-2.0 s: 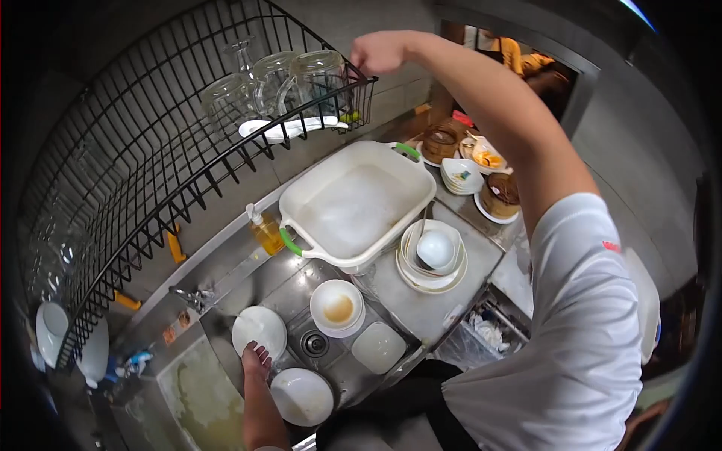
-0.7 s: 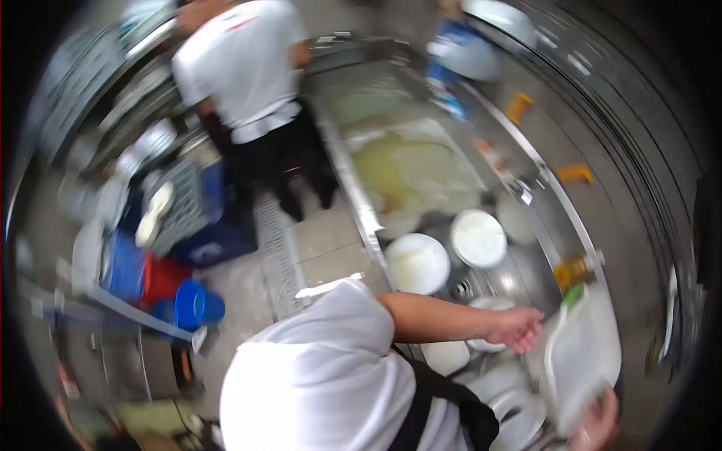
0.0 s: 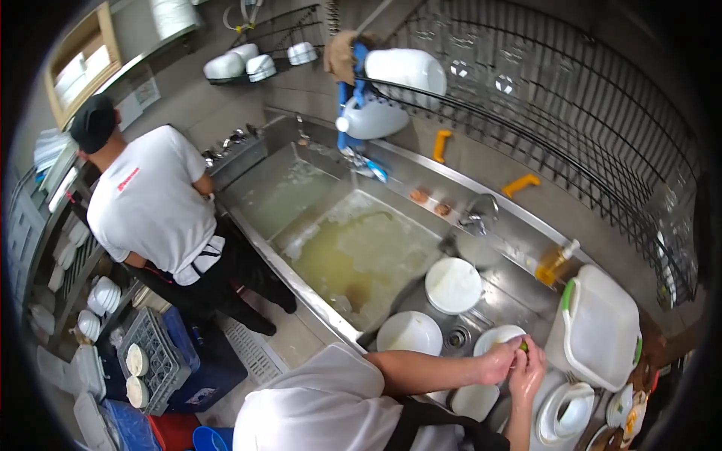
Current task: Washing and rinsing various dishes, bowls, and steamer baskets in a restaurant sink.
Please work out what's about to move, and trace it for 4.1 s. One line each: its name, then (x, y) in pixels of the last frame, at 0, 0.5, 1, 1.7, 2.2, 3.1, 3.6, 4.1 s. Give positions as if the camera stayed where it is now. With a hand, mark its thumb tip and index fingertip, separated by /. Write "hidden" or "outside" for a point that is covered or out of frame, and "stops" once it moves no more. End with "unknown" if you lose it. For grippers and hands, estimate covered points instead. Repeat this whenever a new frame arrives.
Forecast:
bamboo steamer basket: (614, 437) (614, 437) (614, 437) (614, 437) (614, 437) outside (462, 279) (356, 275)
left hand: (519, 337)/(531, 339) (504, 308)/(520, 314) (492, 296)/(505, 309) (464, 260)/(469, 265) (466, 299)/(463, 297) outside (442, 313)/(454, 281) (378, 264)/(373, 251)
right hand: (521, 353)/(528, 339) (496, 335)/(499, 320) (498, 300)/(489, 298) (492, 247)/(485, 257) outside outside outside outside

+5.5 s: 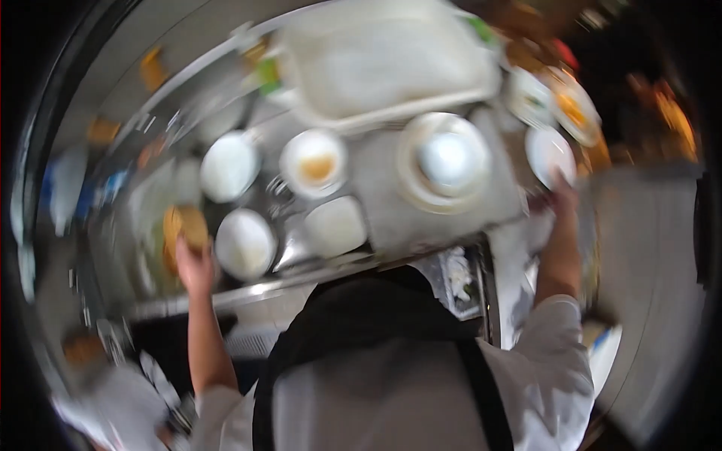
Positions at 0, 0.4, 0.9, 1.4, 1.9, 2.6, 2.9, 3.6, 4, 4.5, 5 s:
bamboo steamer basket: (185, 229) (173, 259) (167, 243) stops
small round white plate: (549, 157) (563, 206) (297, 240) (317, 172) (302, 177) hidden hidden hidden hidden hidden hidden
stack of white bowls with brown sauce: (314, 162) (314, 162) (318, 158) (279, 148) (309, 166) (317, 163) stops
stack of square white dishes: (530, 98) (530, 98) (530, 98) (530, 98) (530, 92) (474, 238) (335, 232) (328, 223) (322, 230) (342, 227) (342, 227)
square dish with orange sauce: (572, 107) (572, 107) (572, 107) (572, 107) (572, 107) (572, 107) (572, 107) (572, 107) (570, 97) (536, 167) (546, 184)
stack of round white plates: (571, 112) (571, 112) (571, 112) (571, 112) (571, 112) (571, 112) (571, 112) (571, 112) (570, 99) (541, 175) (543, 193)
bunch of metal cutlery: (560, 60) (560, 60) (560, 60) (560, 60) (560, 60) (560, 60) (560, 60) (560, 60) (566, 65) (562, 138) (569, 154)
small teal wrapper: (532, 88) (532, 88) (532, 88) (532, 88) (532, 88) (472, 220) hidden hidden hidden hidden hidden
left hand: (203, 248)/(178, 237) (191, 251)/(180, 247) (306, 167)/(308, 165) (277, 159)/(283, 157) (300, 185)/(303, 192) (443, 223)/(453, 193) (314, 249)/(323, 213) (306, 229)/(304, 210) (305, 230)/(287, 214) (313, 209)/(299, 181) (301, 219)/(301, 193)
right hand: (556, 177)/(554, 180) (583, 229)/(583, 228) (323, 244)/(337, 230) (317, 187)/(335, 183) (552, 120)/(550, 120) (497, 257)/(512, 225) (362, 255)/(356, 236) (568, 167)/(565, 162) (579, 123)/(578, 120) (541, 208)/(547, 208) (567, 190)/(573, 185)

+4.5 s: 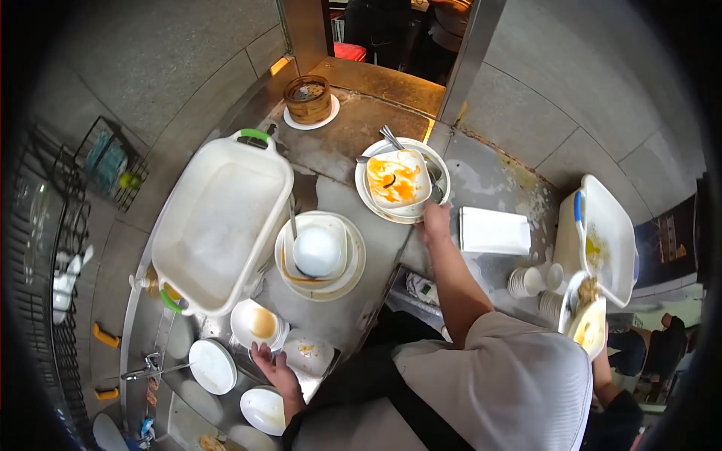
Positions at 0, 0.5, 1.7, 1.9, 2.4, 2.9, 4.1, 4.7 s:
square dish with orange sauce: (397, 179) (415, 181) (309, 354) (306, 357) (310, 352) stops
stack of round white plates: (403, 183) (406, 201) (406, 201) (406, 201) (417, 186) (426, 170) (249, 373) (270, 395)
bunch of metal cutlery: (391, 140) (408, 143) (298, 190) (231, 235) hidden hidden hidden hidden
left hand: (280, 357)/(255, 345) (277, 369)/(263, 352) (297, 368)/(291, 377) (284, 368)/(278, 370) (267, 392)/(269, 392) (259, 374)/(260, 374) (248, 395)/(248, 384) (242, 391)/(244, 381)
right hand: (430, 201)/(436, 194) (432, 168)/(434, 158) (309, 199)/(300, 190) (232, 238)/(230, 236) (454, 193)/(462, 184) (464, 183)/(461, 178) (265, 352)/(252, 336) (286, 389)/(285, 385)

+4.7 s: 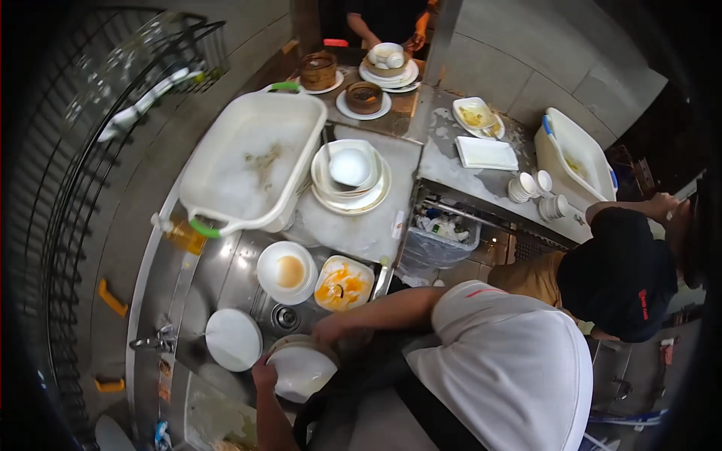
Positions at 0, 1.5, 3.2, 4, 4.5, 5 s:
dark bamboo steamer basket: (363, 97) (385, 161) (253, 434) hidden hidden (263, 423)
square dish with yellow sauce: (474, 114) (474, 114) (473, 105) (334, 301) (341, 290) (341, 290)
metal serving utensils: hidden (478, 121) (478, 121) (478, 121) (455, 113) (426, 85)
left hand: (269, 368)/(269, 356) (410, 150)/(400, 136) (243, 382)/(256, 380) (318, 321)/(304, 318) (268, 335)/(266, 336) (350, 249)/(341, 248)
right hand: (320, 345)/(318, 343) (423, 179)/(421, 177) (490, 123)/(492, 129) (422, 173)/(419, 172) (463, 127)/(467, 127) (436, 107)/(430, 109)

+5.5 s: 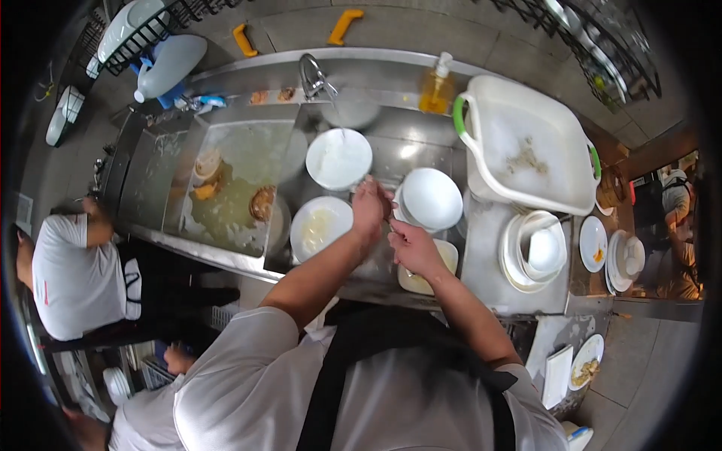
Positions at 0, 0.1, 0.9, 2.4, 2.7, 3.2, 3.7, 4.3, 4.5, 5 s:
stack of white bowls with brown sauce: hidden hidden hidden (402, 176) (428, 198) stops
white plate with food scraps: (585, 362) (585, 362) (585, 362) (585, 362) (585, 362) (593, 367) (452, 397) (322, 274) (338, 274) (357, 330)
metal serving utensils: (387, 221) (377, 222) (495, 127) hidden hidden hidden hidden hidden hidden hidden
plain white bowls: (431, 198) (431, 198) (427, 196) (418, 207) hidden hidden hidden hidden hidden hidden
left hand: (378, 176)/(388, 187) (356, 158)/(365, 168) (403, 189)/(404, 190) (384, 174)/(389, 186) (379, 187)/(375, 177) (494, 295)/(495, 280) (428, 389)/(447, 379) (323, 299)/(332, 283) (334, 287)/(344, 278) (336, 338)/(346, 329)
right hand: (395, 232)/(391, 221) (371, 217)/(367, 214) (409, 216)/(401, 222) (398, 202)/(411, 204) (584, 361)/(582, 367) (582, 385)/(585, 381) (472, 416)/(482, 401) (347, 289)/(349, 268) (371, 258)/(377, 252) (397, 324)/(400, 316)

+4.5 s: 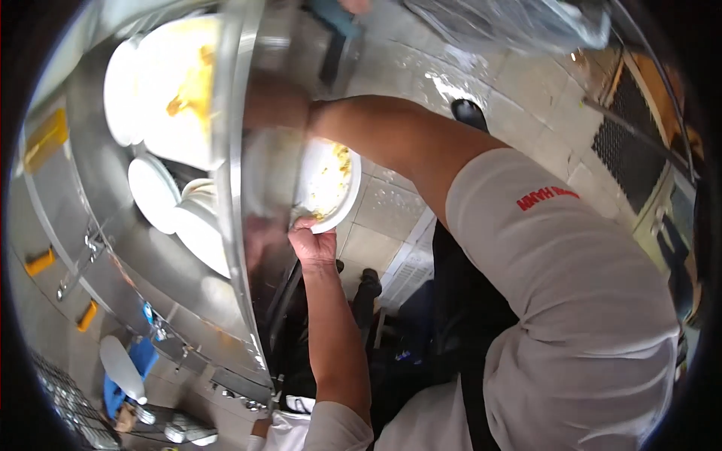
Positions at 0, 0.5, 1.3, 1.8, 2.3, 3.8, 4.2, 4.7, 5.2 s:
stack of white bowls with brown sauce: (126, 90) (126, 90) (126, 90) (126, 90) (155, 94) (182, 111) (162, 94) (176, 88) (176, 88)
white plate with food scraps: (322, 184) (393, 202) (170, 194) stops
small white bowl: hidden hidden hidden hidden hidden hidden hidden (129, 171) (159, 96)
left hand: (309, 224)/(307, 193) (384, 262)/(381, 229) (144, 277)/(146, 260) (116, 202)/(112, 196) (160, 128)/(175, 128) (172, 133)/(182, 124) (119, 143)/(122, 145) (118, 191)/(126, 180) (155, 107)/(168, 101)
right hand: (273, 149)/(267, 138) (380, 143)/(370, 124) (160, 185)/(156, 160) unknown

